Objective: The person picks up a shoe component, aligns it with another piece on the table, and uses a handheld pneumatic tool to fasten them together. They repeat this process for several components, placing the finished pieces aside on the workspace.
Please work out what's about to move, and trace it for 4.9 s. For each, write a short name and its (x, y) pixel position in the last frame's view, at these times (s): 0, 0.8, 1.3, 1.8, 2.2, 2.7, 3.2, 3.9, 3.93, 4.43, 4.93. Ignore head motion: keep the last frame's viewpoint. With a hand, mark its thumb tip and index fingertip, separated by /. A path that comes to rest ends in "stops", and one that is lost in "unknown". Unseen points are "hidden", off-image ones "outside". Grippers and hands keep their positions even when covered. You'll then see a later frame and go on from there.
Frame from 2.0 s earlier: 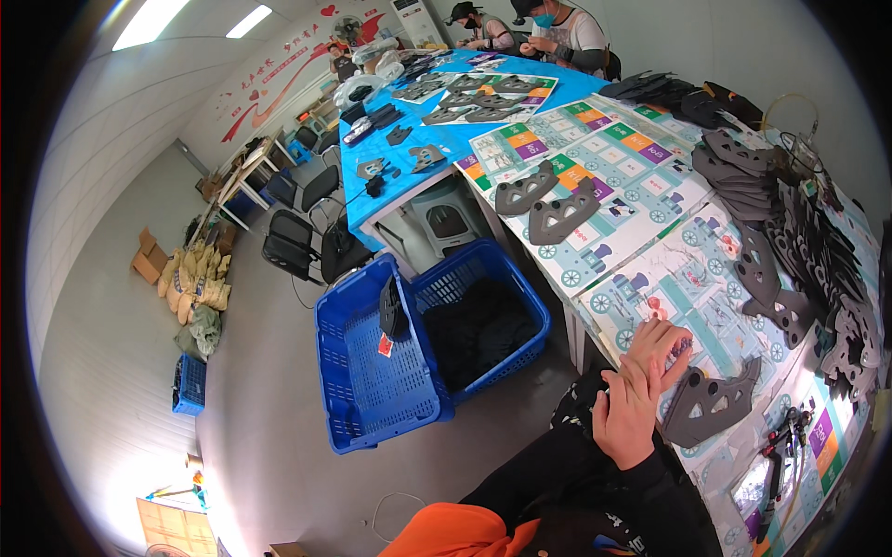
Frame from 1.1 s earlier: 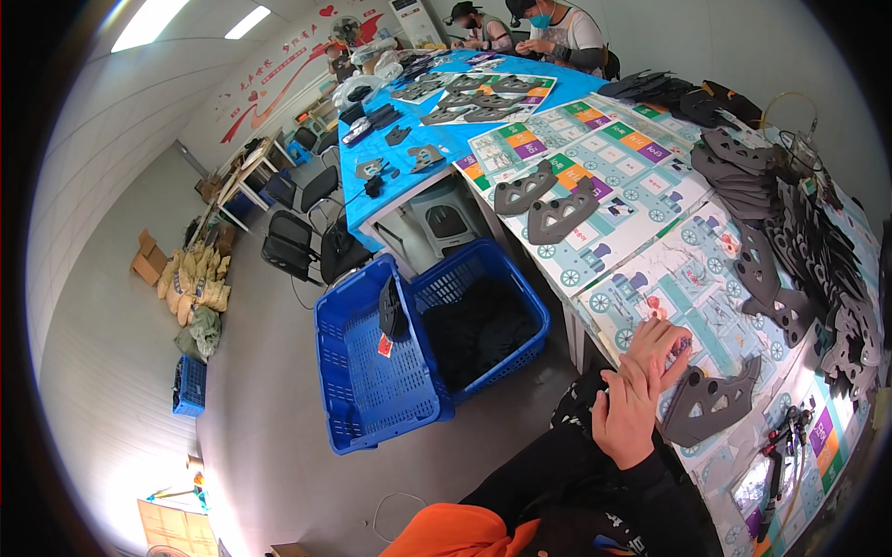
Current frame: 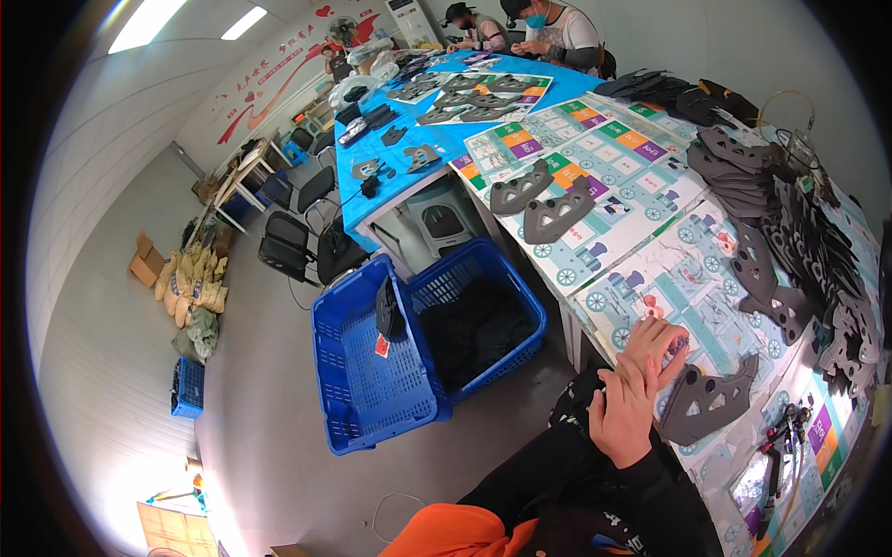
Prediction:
left hand: (681, 349)/(683, 337) (682, 348)/(683, 336) (681, 349)/(683, 336) (676, 350)/(683, 336) (671, 349)/(679, 337) (667, 348)/(675, 337) (667, 341)/(672, 334) (666, 341)/(672, 335) (666, 341)/(672, 336) (661, 336)/(666, 328) (388, 507)/(445, 517)
right hand: (601, 394)/(606, 372) (600, 394)/(605, 372) (597, 396)/(602, 375) (595, 397)/(602, 375) (591, 398)/(602, 377) (587, 400)/(600, 380) (594, 408)/(610, 380) (593, 392)/(598, 378) (596, 388)/(601, 373) (615, 556)/(574, 501) outside

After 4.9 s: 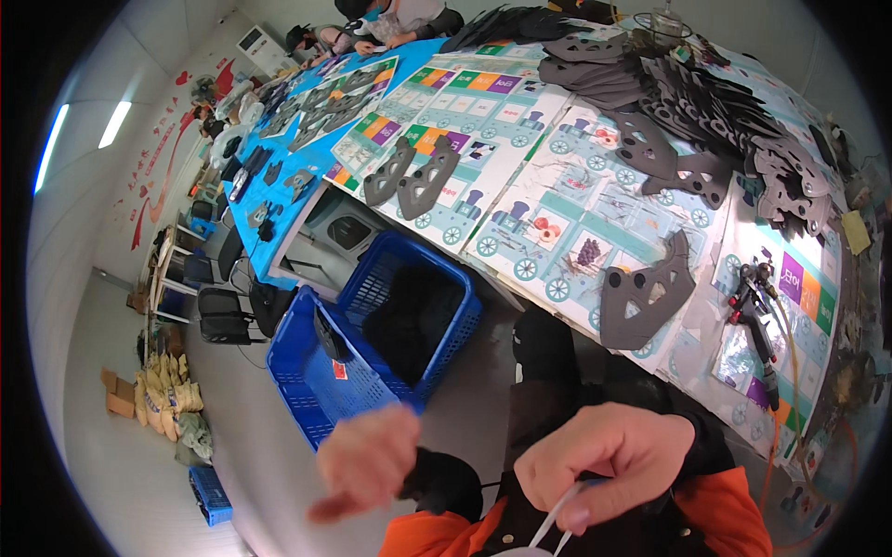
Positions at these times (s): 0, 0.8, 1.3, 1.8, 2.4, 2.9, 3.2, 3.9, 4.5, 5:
left hand: (317, 504)/(382, 502) outside outside outside (578, 290)/(580, 289) (582, 256)/(580, 254) stops

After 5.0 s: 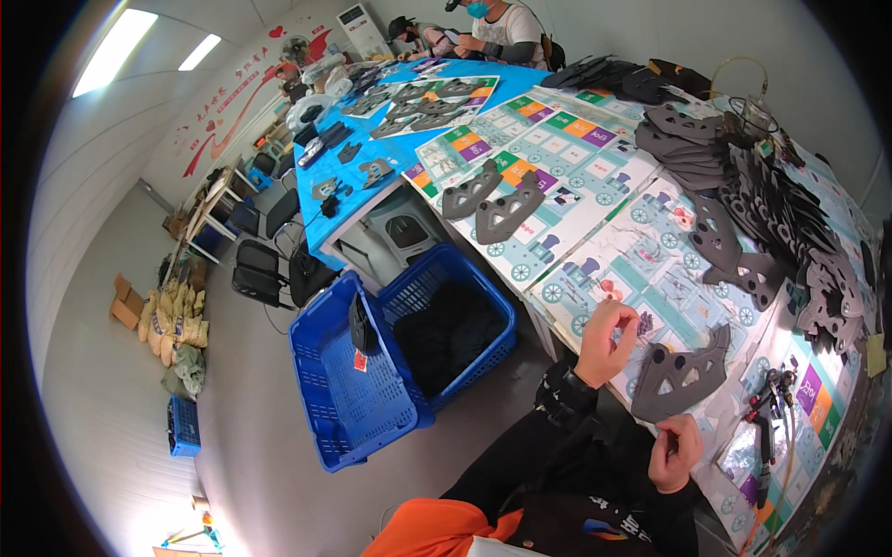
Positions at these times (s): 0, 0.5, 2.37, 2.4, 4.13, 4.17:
black pneumatic gun with red knobs: (768, 407) (768, 407) (731, 406) (728, 407) stops
left hand: (633, 322)/(633, 319) (629, 316)/(629, 313) (667, 356)/(668, 343) stops
right hand: (666, 431)/(663, 427) (664, 425)/(661, 421) (734, 440)/(719, 421) (728, 441)/(714, 424) (716, 437)/(714, 421) (717, 437)/(715, 421)

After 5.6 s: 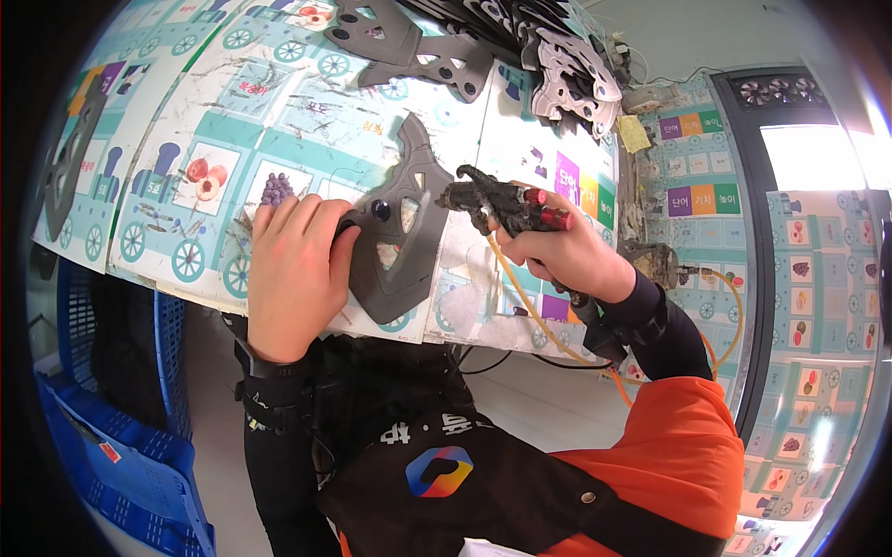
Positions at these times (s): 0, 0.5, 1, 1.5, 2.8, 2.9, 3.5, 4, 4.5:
black pneumatic gun with red knobs: (510, 207) (512, 187) (502, 185) (504, 204) (489, 244) (491, 247) (471, 244) (469, 270) (540, 214)
right hand: (511, 251)/(498, 232) (510, 235)/(504, 217) (499, 235)/(490, 217) (508, 252)/(493, 230) (492, 288)/(474, 253) (492, 291)/(476, 253) (475, 290)/(457, 263) (485, 312)/(461, 288) (547, 244)/(543, 205)

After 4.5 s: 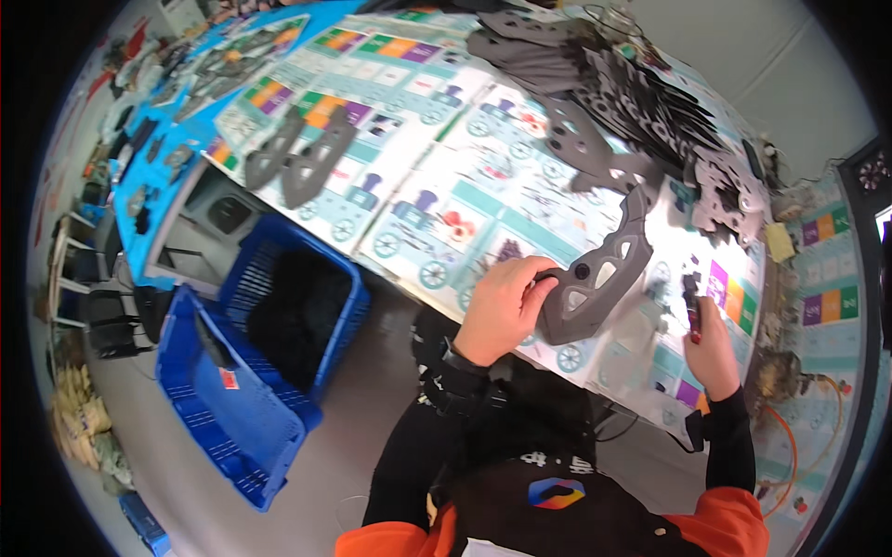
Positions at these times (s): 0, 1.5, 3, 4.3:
gray shoe panel with cutouts: (596, 283) (373, 171) stops
gray shoe panel with cutouts: (576, 139) (579, 150) (591, 288) (577, 297)
black pneumatic gun with red knobs: (693, 309) (695, 331) stops
left hand: (550, 283)/(550, 268) (556, 135)/(544, 134) (560, 273)/(553, 260) (516, 265)/(506, 221)
right hand: (694, 336)/(696, 301) (679, 377)/(687, 364) (663, 374)/(665, 365) (691, 356)/(704, 330)

